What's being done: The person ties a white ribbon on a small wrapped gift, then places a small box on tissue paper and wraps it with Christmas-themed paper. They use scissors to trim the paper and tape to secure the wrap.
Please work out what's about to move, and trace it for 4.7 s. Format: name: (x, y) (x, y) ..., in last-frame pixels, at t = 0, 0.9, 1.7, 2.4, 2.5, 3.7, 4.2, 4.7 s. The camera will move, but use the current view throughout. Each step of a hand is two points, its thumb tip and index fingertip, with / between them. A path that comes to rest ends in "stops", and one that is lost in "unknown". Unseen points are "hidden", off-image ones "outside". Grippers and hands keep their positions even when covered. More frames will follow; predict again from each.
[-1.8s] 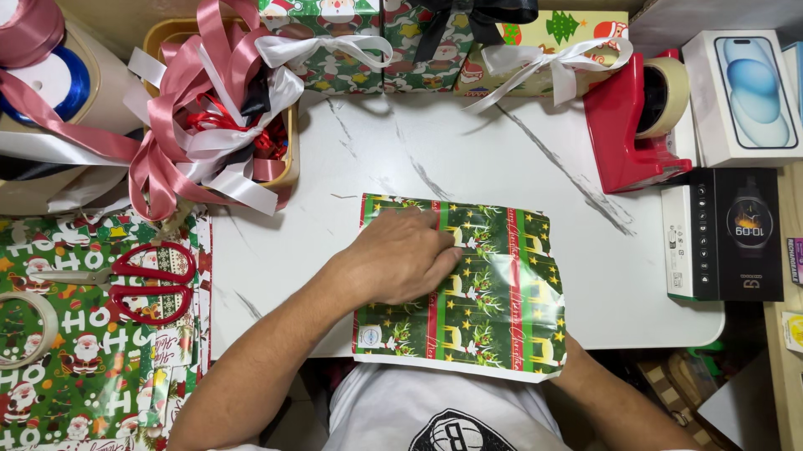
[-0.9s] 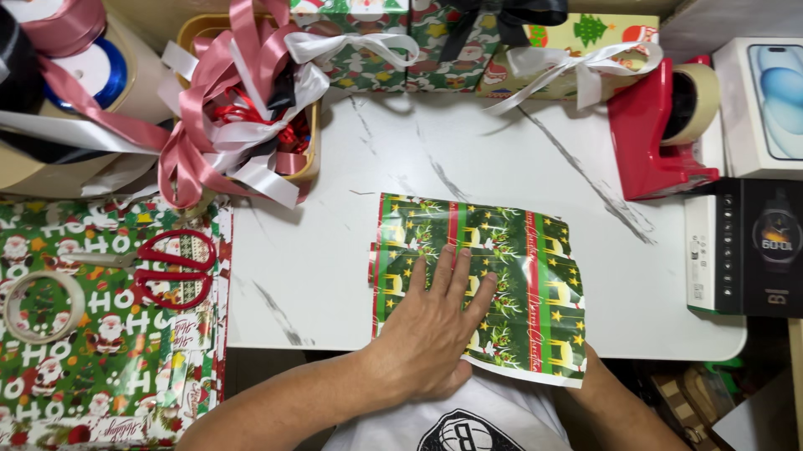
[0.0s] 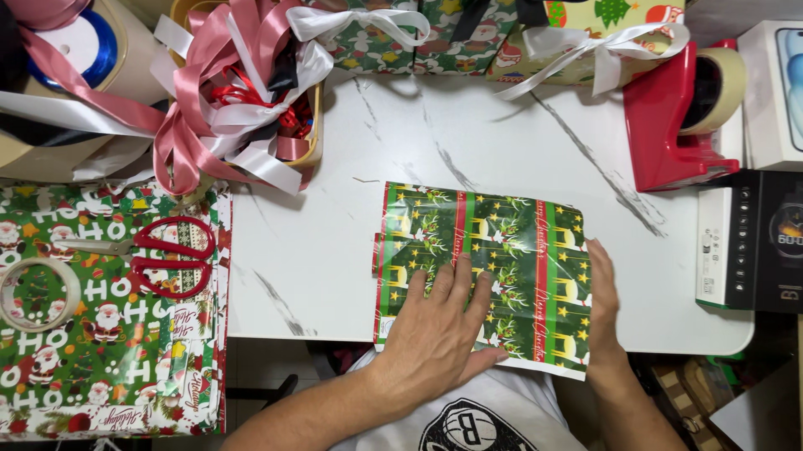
green reindeer wrapping paper sheet with white back: (483, 278) (492, 268) (470, 266) (450, 255) (454, 251) (468, 277) (467, 287) (473, 254)
small black and yellow earbuds box: hidden hidden (630, 313) (624, 202) stops
left hand: (503, 356)/(481, 275) (393, 215)/(394, 194) (374, 208)/(374, 185) (357, 231)/(357, 207) (359, 236)/(357, 208) (473, 278)/(468, 203) (468, 271)/(468, 220) (388, 255)/(357, 188)
right hand: (546, 292)/(556, 258) (602, 249)/(584, 240) (599, 353)/(628, 272) (554, 247)/(577, 206) (555, 245)/(566, 206) (560, 249)/(561, 226) (571, 236)/(579, 214) (593, 222)/(607, 198)

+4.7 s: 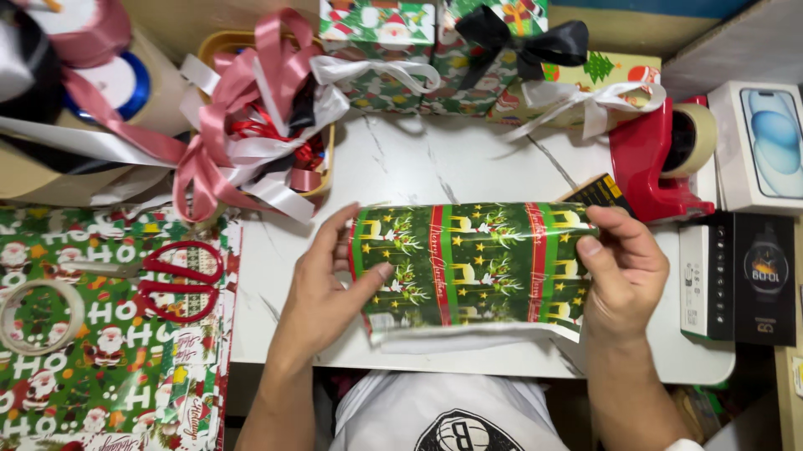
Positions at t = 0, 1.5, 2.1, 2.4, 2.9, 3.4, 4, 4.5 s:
green reindeer wrapping paper sheet with white back: (469, 269) (443, 276) (439, 274) (441, 277) (445, 267) (455, 257) (437, 276) (418, 277)
small black and yellow earbuds box: (600, 195) (600, 195) (600, 195) (600, 195) (600, 195) (666, 233) (641, 288) (641, 288)
left hand: (389, 269)/(361, 207) (377, 209)/(366, 187) (423, 238)/(421, 188) (415, 234)/(403, 177) (413, 215)/(394, 161) (418, 204)/(397, 152) (449, 228)/(458, 183) (366, 232)/(333, 188)
right hand: (582, 240)/(594, 217) (434, 244)/(436, 194) (432, 231)/(443, 181) (453, 226)/(494, 171) (463, 216)/(504, 164) (560, 234)/(571, 202) (482, 230)/(480, 192) (443, 224)/(484, 172)

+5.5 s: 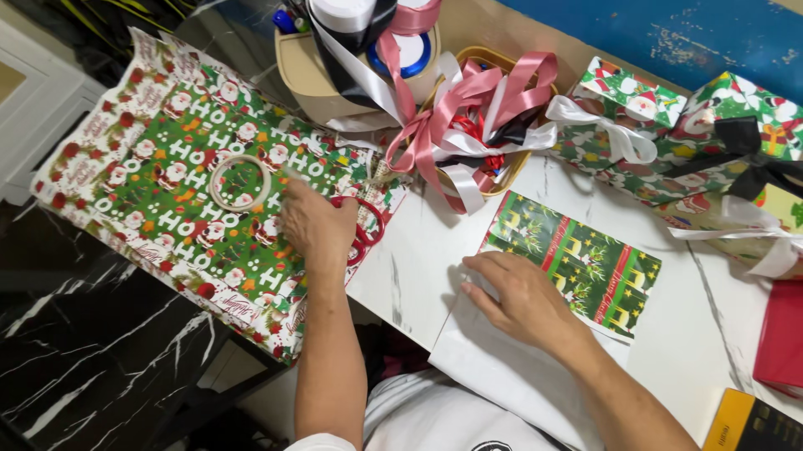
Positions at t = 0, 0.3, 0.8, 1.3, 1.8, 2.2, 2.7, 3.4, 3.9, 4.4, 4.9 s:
green reindeer wrapping paper sheet with white back: (546, 313) (548, 317) (579, 287) (566, 291) (592, 301) (598, 228) (621, 288) (637, 278) (650, 280) (748, 249) (748, 249)
red-handled scissors: (356, 225) (358, 237) (524, 303) (637, 352) (646, 365) (651, 386) (661, 348) (623, 406) (623, 404) (612, 329) (596, 309)
left hand: (350, 199)/(294, 183) (345, 205)/(293, 179) (528, 293)/(518, 234) (556, 269)/(602, 239) (568, 250)/(567, 241) (490, 219)/(505, 208) (488, 280)/(474, 245) (525, 330)/(542, 276) (587, 196)/(600, 185) (610, 127)/(641, 90) (604, 109)/(627, 66)
right hand: (466, 287)/(467, 263) (461, 292)/(462, 269) (520, 323)/(505, 290) (628, 367)/(619, 349) (632, 370)/(627, 357) (634, 387)/(639, 371) (657, 345)/(641, 340) (653, 424)/(598, 401) (661, 414)/(600, 399) (611, 349)/(657, 325) (716, 209)/(775, 182)

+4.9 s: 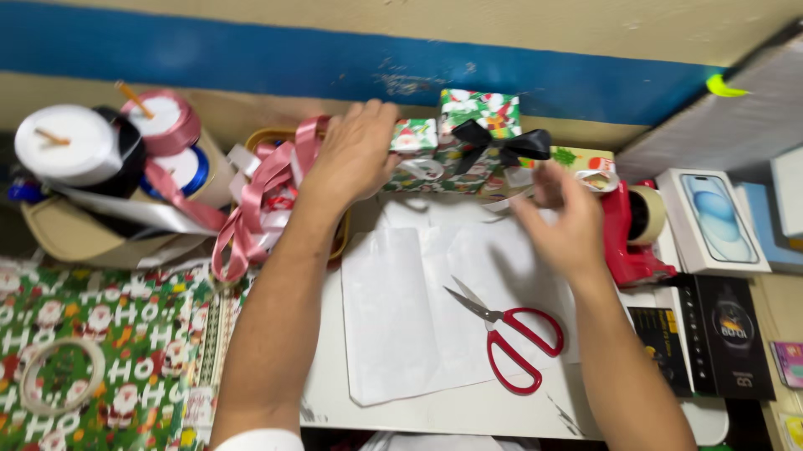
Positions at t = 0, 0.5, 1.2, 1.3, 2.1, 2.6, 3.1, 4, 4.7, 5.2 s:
green Santa gift with white ribbon: (401, 153) (403, 143) (16, 327) outside outside outside outside outside stops
green Santa gift with black bow: (477, 140) (475, 125) (280, 162) (189, 229) outside outside outside outside stops
pale yellow Christmas gift with white ribbon: (571, 169) (571, 169) (571, 169) (571, 169) (571, 169) (571, 169) (571, 169) (571, 169) (571, 169) (517, 157)
left hand: (395, 158)/(390, 121) (401, 151)/(384, 123) (66, 359)/outside outside outside outside outside outside (393, 212)/(389, 184) (476, 178)/(468, 131)
right hand: (514, 203)/(541, 165) (481, 156)/(507, 93) (341, 185)/(314, 155) (263, 242)/(224, 215) outside outside outside outside (420, 229)/(421, 217) (534, 246)/(537, 235)

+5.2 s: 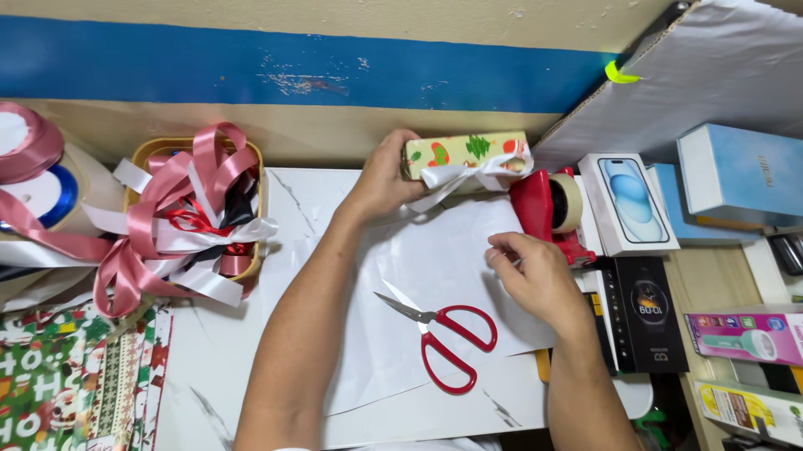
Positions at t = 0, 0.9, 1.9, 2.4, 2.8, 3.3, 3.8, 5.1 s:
green reindeer wrapping paper sheet with white back: (433, 294) (433, 294) (433, 294) (433, 294) (442, 292) (435, 264) (431, 267) (444, 278)
red-handled scissors: (437, 328) (437, 328) (437, 328) (423, 312) (430, 311) (463, 309) (438, 401) (499, 381)
pale yellow Christmas gift with white ribbon: (467, 163) outside outside hidden hidden hidden hidden hidden
left hand: (429, 186)/(417, 140) outside outside (273, 342)/(223, 309) (293, 297)/(290, 290) (292, 325)/(276, 304) (330, 315)/(343, 314) (359, 318)/(374, 323)
right hand: (491, 251)/(493, 239) outside outside (430, 352)/(441, 314) (435, 345)/(452, 311) (434, 326)/(426, 316) (432, 394)/(410, 420) (490, 396)/(472, 374)

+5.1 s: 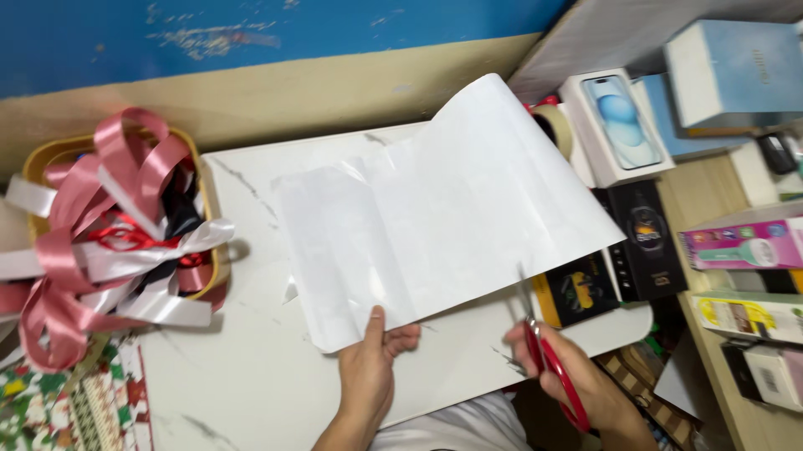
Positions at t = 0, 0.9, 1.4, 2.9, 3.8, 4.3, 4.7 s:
green reindeer wrapping paper sheet with white back: (439, 219) (416, 191) (414, 190) (409, 191) (406, 190) (414, 191) (411, 196)
red-handled scissors: (537, 341) (431, 318) (426, 299) (430, 323) (427, 326) (430, 322) (413, 311)
left hand: (377, 308)/(391, 304) (382, 281)/(386, 269) (375, 274)/(388, 266) (375, 286)/(380, 279) (371, 287)/(380, 284) (372, 289)/(382, 285) (371, 293)/(383, 290)
right hand: (543, 374)/(509, 339) (456, 329)/(421, 347) (451, 323)/(419, 335) (439, 320)/(428, 356) (435, 324)/(430, 357) (445, 313)/(426, 351) (427, 300)/(417, 347)

